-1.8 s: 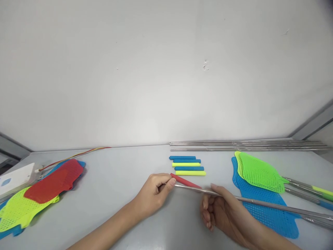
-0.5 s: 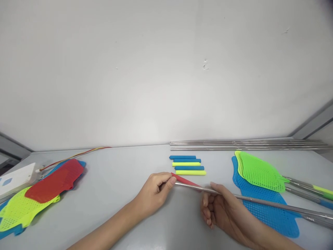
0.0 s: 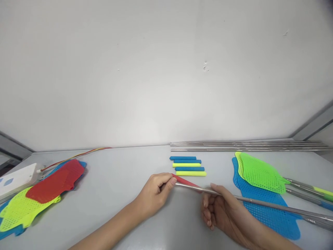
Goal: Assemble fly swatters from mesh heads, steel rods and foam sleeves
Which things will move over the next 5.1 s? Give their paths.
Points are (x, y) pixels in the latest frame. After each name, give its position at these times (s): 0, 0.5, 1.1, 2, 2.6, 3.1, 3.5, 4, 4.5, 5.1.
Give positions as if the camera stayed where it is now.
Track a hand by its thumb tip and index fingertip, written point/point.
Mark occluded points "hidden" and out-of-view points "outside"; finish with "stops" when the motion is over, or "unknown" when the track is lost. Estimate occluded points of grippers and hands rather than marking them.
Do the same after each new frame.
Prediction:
left hand: (175, 180)/(165, 191) (174, 179)/(165, 191) (169, 176)/(165, 190) (173, 176)/(169, 188) (174, 178)/(166, 191) (174, 178)/(166, 191) (175, 178)/(166, 192) (175, 179)/(168, 193) (174, 180)/(167, 193) (174, 182)/(166, 195)
right hand: (212, 182)/(207, 207) (211, 183)/(206, 207) (213, 184)/(211, 207) (213, 184)/(212, 207) (215, 183)/(213, 206) (215, 184)/(213, 207) (215, 183)/(213, 207) (216, 184)/(214, 208) (216, 182)/(213, 206) (215, 184)/(214, 210)

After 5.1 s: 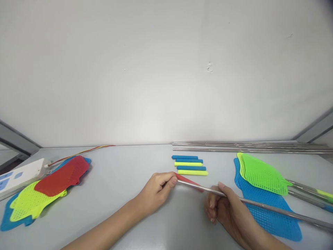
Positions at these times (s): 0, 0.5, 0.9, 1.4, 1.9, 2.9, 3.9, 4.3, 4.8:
long steel rod: (257, 204) (255, 206) (256, 209) (258, 212) (258, 213) (259, 211) (259, 218) (258, 218) (260, 215)
left hand: (176, 180)/(168, 192) (177, 186)/(168, 197) (177, 188)/(169, 199) (180, 190)/(170, 202) (178, 184)/(174, 199) (178, 179)/(170, 192) (180, 187)/(169, 198) (182, 190)/(170, 202) (183, 194)/(172, 206)
right hand: (216, 183)/(215, 208) (217, 185)/(217, 215) (216, 186)/(215, 215) (214, 189)/(213, 217) (217, 185)/(213, 216) (216, 182)/(212, 211) (210, 192)/(210, 218) stops

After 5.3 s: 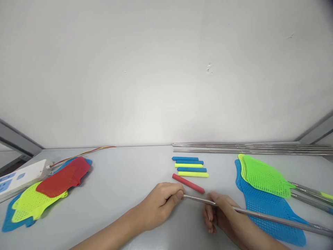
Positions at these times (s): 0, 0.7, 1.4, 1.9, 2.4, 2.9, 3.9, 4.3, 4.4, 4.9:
long steel rod: (264, 217) (262, 216) (262, 210) (262, 208) (264, 210) (266, 211) stops
left hand: (183, 192)/(177, 206) (180, 186)/(178, 198) (178, 198)/(177, 206) (182, 196)/(183, 204) (185, 200)/(185, 209) (189, 202)/(185, 216) (194, 209)/(184, 225) (193, 205)/(183, 221) (193, 203)/(183, 220) (190, 198)/(184, 214)
right hand: (211, 191)/(210, 217) (212, 188)/(210, 217) (214, 186)/(215, 215) (215, 185)/(215, 216) (213, 191)/(214, 218) (212, 192)/(215, 222) (213, 194)/(220, 230) (213, 194)/(216, 227) (213, 193)/(217, 226) (213, 189)/(214, 219)

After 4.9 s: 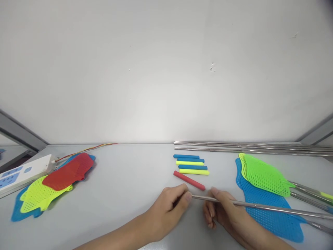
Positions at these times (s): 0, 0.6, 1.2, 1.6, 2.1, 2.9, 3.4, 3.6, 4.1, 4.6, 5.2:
long steel rod: (265, 207) (265, 211) (257, 199) (247, 197) (242, 197) (245, 217) (243, 221) (244, 221) (243, 222) (243, 224) (245, 229)
left hand: (191, 194)/(184, 209) (196, 201)/(196, 211) (186, 191)/(178, 205) (171, 179)/(168, 192) (175, 177)/(172, 195) (183, 188)/(192, 220) (184, 200)/(192, 234) (183, 202)/(194, 236) (185, 206)/(198, 243) unknown
right hand: (213, 185)/(214, 214) (211, 190)/(211, 217) (231, 179)/(231, 209) (254, 178)/(248, 207) (234, 178)/(240, 205) (222, 193)/(220, 231) (221, 202)/(214, 238) (221, 203)/(215, 243) (226, 202)/(225, 248) (226, 205)/outside (220, 208)/outside

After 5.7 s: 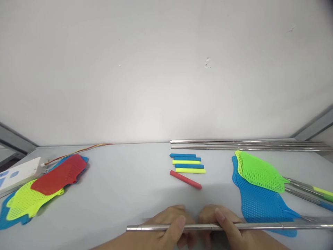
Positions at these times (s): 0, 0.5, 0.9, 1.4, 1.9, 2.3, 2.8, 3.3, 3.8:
long steel rod: (242, 226) (244, 225) (247, 219) (260, 224) (274, 232) (268, 223) (260, 237) outside outside
left hand: (183, 213)/(193, 249) (182, 202)/(192, 241) (181, 196)/(190, 230) (190, 197)/(194, 224) (189, 202)/(192, 217) (181, 194)/(184, 183) unknown
right hand: (213, 207)/(211, 246) (210, 206)/(204, 238) (208, 201)/(206, 238) (204, 197)/(197, 225) (206, 197)/(198, 215) (195, 196)/(187, 195) (189, 203)/(179, 209) (197, 221)/outside (193, 228)/outside

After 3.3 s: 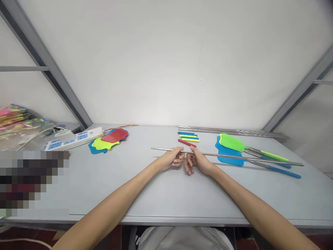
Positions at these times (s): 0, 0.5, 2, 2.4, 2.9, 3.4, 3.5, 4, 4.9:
long steel rod: (221, 156) (219, 156) (212, 152) (212, 151) (211, 151) stops
left hand: (184, 150)/(188, 154) (185, 151)/(189, 159) (187, 148)/(184, 164) stops
right hand: (191, 146)/(192, 164) (189, 148)/(191, 167) (189, 145)/(184, 163) (188, 146)/(184, 163) (187, 145)/(183, 163) (187, 146)/(181, 162) (187, 146)/(181, 161) (187, 146)/(182, 162) (187, 147)/(182, 165)

